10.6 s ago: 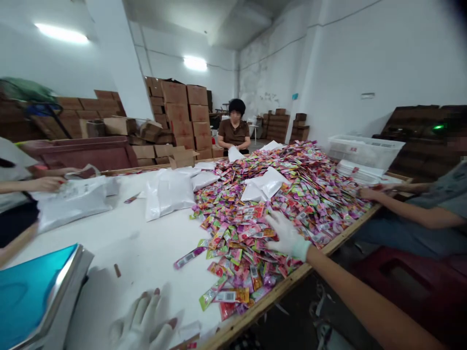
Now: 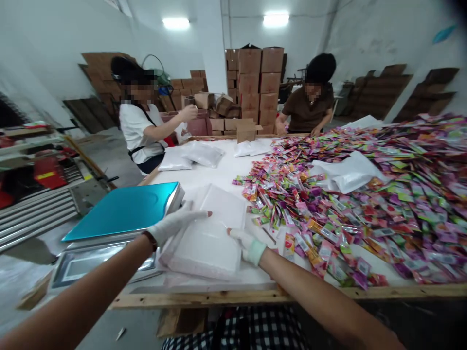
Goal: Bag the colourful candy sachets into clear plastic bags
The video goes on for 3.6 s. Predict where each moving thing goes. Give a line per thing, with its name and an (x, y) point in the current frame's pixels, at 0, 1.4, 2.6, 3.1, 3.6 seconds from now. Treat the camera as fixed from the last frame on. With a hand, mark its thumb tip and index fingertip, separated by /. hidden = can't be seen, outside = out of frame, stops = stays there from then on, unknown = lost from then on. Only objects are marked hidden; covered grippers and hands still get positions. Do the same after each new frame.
stack of clear plastic bags: (207, 233) (193, 214) stops
handful of colourful candy sachets: hidden hidden (297, 251) (291, 226) (307, 222)
left hand: (211, 209)/(199, 198) (292, 241)/(296, 222) (282, 245)/(275, 241) (278, 226)/(277, 225) (296, 227)/(295, 225)
right hand: (226, 231)/(224, 230) (331, 219)/(329, 208) (340, 278)/(319, 263) (327, 247)/(324, 240) unknown

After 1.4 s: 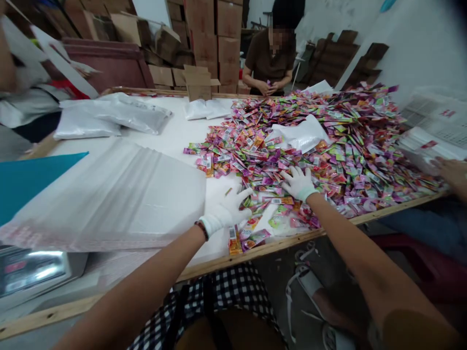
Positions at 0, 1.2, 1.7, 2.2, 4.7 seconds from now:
handful of colourful candy sachets: hidden (251, 217) (245, 196) (260, 190) (277, 179)
left hand: (246, 209)/(250, 191) (237, 215)/(230, 213) (231, 198)/(231, 196) (251, 196)/(250, 194) (266, 182)/(260, 178)
right hand: (282, 183)/(281, 173) (285, 233)/(270, 223) (276, 209)/(274, 204) unknown

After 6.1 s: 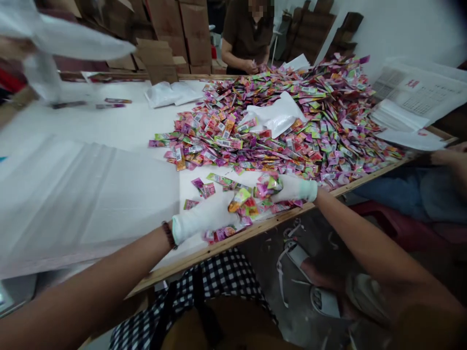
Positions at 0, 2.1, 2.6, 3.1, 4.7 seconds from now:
handful of colourful candy sachets: (252, 197) (203, 159) (177, 165) (218, 194) (225, 174)
left hand: (238, 216)/(232, 208) (191, 170)/(186, 168) (183, 178)/(178, 173) (198, 201)/(203, 192) (214, 181)/(211, 174)

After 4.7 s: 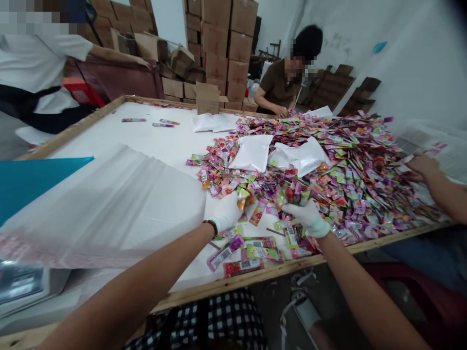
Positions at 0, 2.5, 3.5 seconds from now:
handful of colourful candy sachets: (255, 202) (244, 235) (242, 231)
right hand: (275, 210)/(275, 205) (252, 243)/(254, 219) (240, 242)/(242, 222)

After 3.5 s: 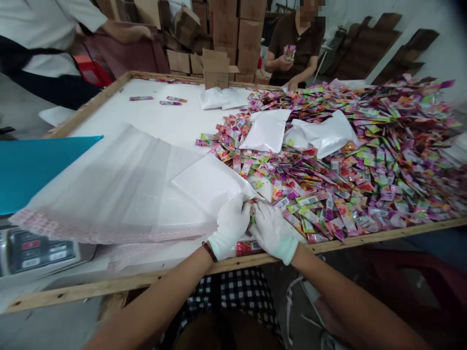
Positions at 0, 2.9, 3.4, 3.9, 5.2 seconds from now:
handful of colourful candy sachets: (252, 214) (341, 148) hidden hidden hidden
single whitish plastic bag: (212, 185) (258, 145) (255, 231) (254, 232) (244, 229)
left hand: (249, 204)/(250, 204) (261, 109)/(254, 105) (254, 289)/(242, 291) unknown
right hand: (250, 224)/(252, 205) (320, 137)/(329, 147) (291, 312)/(279, 301) (272, 321)/(263, 294) (254, 292)/(255, 293)

